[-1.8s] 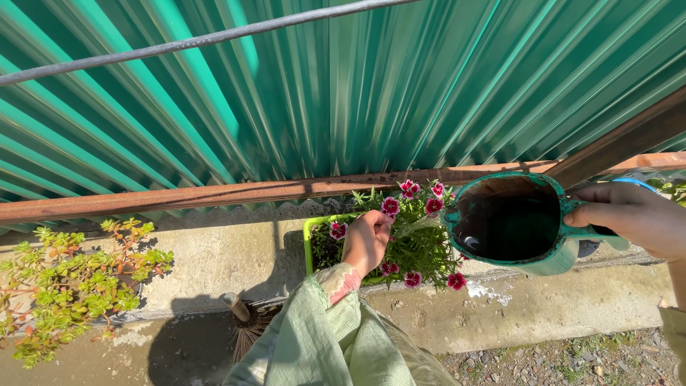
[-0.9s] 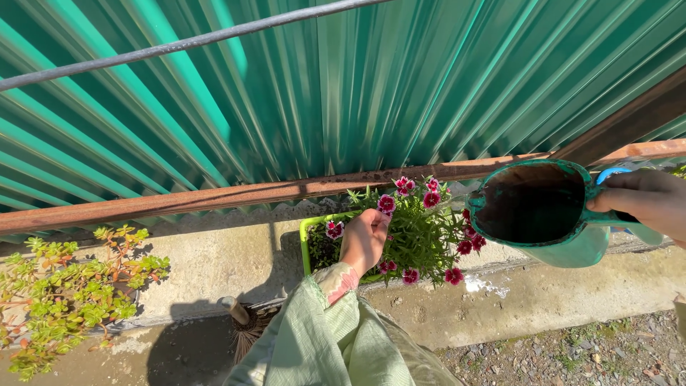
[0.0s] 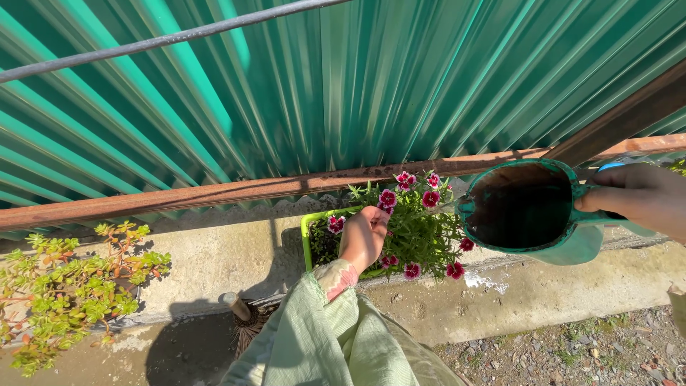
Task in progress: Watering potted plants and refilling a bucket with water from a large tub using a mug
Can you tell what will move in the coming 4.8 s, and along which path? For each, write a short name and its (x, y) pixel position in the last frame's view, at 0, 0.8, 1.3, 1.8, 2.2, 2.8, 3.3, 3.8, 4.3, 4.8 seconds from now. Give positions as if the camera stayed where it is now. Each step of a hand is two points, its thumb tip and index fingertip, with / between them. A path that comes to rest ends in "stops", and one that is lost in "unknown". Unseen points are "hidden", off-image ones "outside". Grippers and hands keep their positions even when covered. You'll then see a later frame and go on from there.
large green plastic mug: (530, 210) (471, 197) (452, 194) (435, 207) (425, 212) (445, 219) (473, 214) (482, 207) (490, 194) (497, 200)
left hand: (375, 230)/(389, 212) (339, 220)/(341, 201) (318, 230)/(321, 217) (327, 216)/(330, 213) (329, 215)/(334, 210) (327, 212)/(327, 205) (347, 206)/(347, 201) (361, 207)/(362, 203) (366, 212)/(368, 207) (377, 219)/(379, 197)
right hand: (579, 199)/(576, 209) (507, 182)/(529, 190) (484, 180)/(504, 192) (468, 195)/(477, 195) (455, 201)/(484, 203) (475, 209)/(501, 209) (494, 206)/(529, 213) (495, 206)/(538, 217) (487, 224)/(537, 224) (509, 238)/(529, 249)

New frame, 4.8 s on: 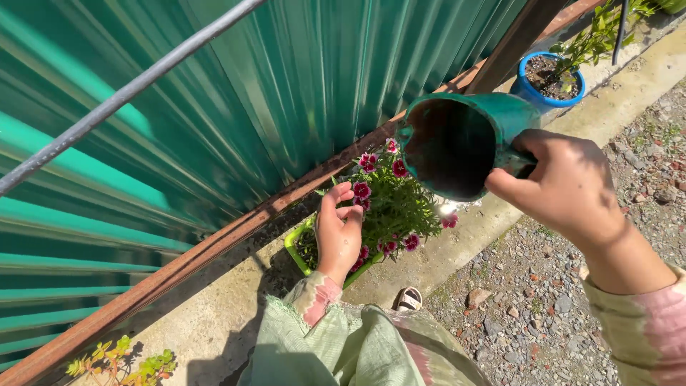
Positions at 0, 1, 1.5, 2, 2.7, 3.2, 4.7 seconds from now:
large green plastic mug: (463, 143) outside outside outside outside outside outside
left hand: (358, 208)/(349, 186) outside outside outside outside outside outside
right hand: (490, 174)/(510, 174) outside outside outside outside outside outside

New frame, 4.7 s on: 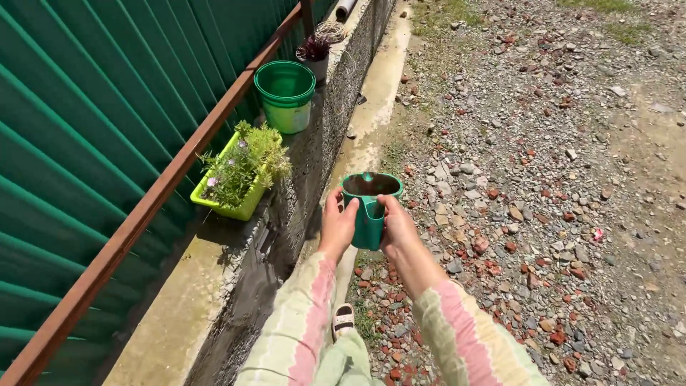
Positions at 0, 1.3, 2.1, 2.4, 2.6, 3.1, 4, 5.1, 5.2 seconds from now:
large green plastic mug: (370, 206) (394, 36) outside outside outside outside outside outside outside
green plastic bucket: (285, 96) (360, 84) (540, 13) (583, 5) outside outside outside outside outside
left hand: (357, 200)/(341, 188) (361, 125)/(357, 127) (517, 50)/(507, 60) (558, 42)/(549, 51) (586, 29)/(577, 38) (649, 12)/(648, 13) outside outside outside
right hand: (376, 195)/(372, 205) (416, 33)/(412, 41) (597, 2)/(595, 7) outside outside outside outside outside outside

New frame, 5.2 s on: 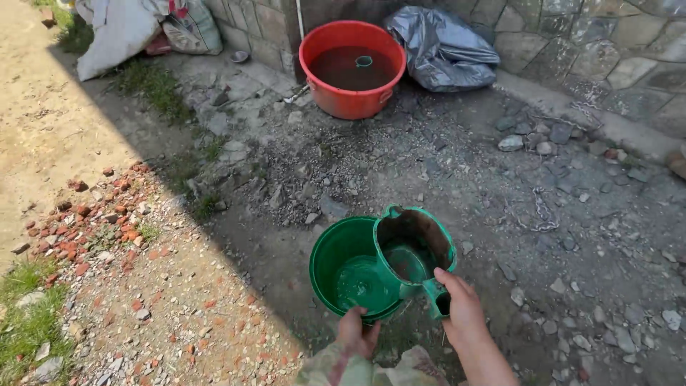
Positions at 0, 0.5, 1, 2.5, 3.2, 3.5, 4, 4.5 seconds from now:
large green plastic mug: (414, 250) (417, 92) (404, 46) (383, 66) (374, 37) (373, 35) (366, 19) (361, 34)
green plastic bucket: (358, 269) (356, 152) (352, 76) (345, 74) (351, 67) (354, 68) (354, 73) (351, 83)
left hand: (364, 309)/(362, 303) (365, 173)/(360, 175) (364, 93)/(362, 93) (355, 82)/(352, 88) (353, 76)/(352, 83) (355, 78)/(354, 83) (355, 82)/(354, 87) (356, 93)/(355, 95)
right hand: (438, 270)/(437, 265) (434, 98)/(432, 101) (411, 48)/(413, 53) (391, 65)/(394, 66) (382, 30)/(388, 24) (384, 31)/(389, 27) (379, 23)/(385, 20) (374, 35)/(379, 32)

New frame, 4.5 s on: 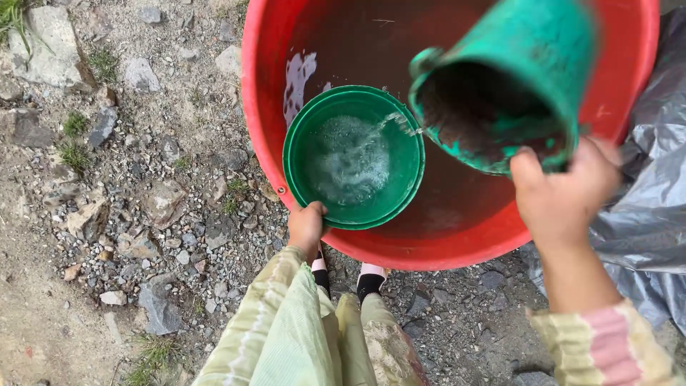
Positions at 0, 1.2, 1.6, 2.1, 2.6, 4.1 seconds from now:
large green plastic mug: (506, 91) (466, 157) (473, 193) (446, 218) (428, 209) (474, 184)
green plastic bucket: (354, 158) (362, 176) (357, 168) stops
right hand: (526, 154)/(551, 167) (472, 184)/(474, 189) (511, 208)/(514, 217) (478, 228)/(497, 246) (457, 225)/(480, 241) (467, 166)/(502, 170)

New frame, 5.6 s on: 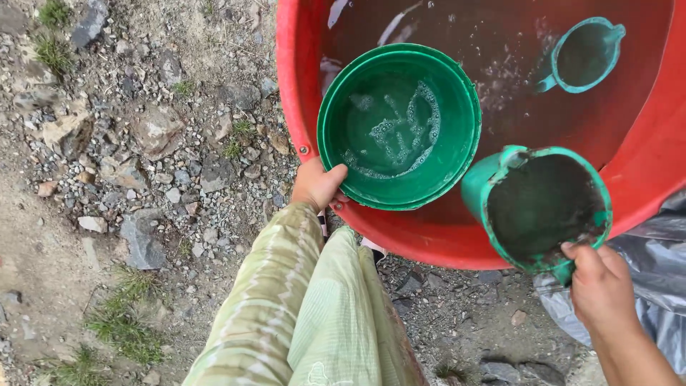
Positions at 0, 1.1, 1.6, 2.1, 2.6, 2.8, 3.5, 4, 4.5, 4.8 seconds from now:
large green plastic mug: (539, 208) (504, 223) (498, 221) (486, 221) (475, 220) (474, 214) (463, 210) (429, 213) (478, 205) (593, 175)
green plastic bucket: (399, 128) (403, 129) (403, 129) (403, 130) (403, 131) (403, 129) (406, 133) (408, 138) stops
right hand: (567, 246)/(568, 251) (543, 258)/(559, 282) (536, 255)/(544, 276) (521, 250)/(539, 280) (507, 245)/(543, 276) (507, 241)/(544, 273) (496, 233)/(514, 260) (424, 219)/(424, 219) (561, 235)/(530, 211) (610, 183)/(617, 207)

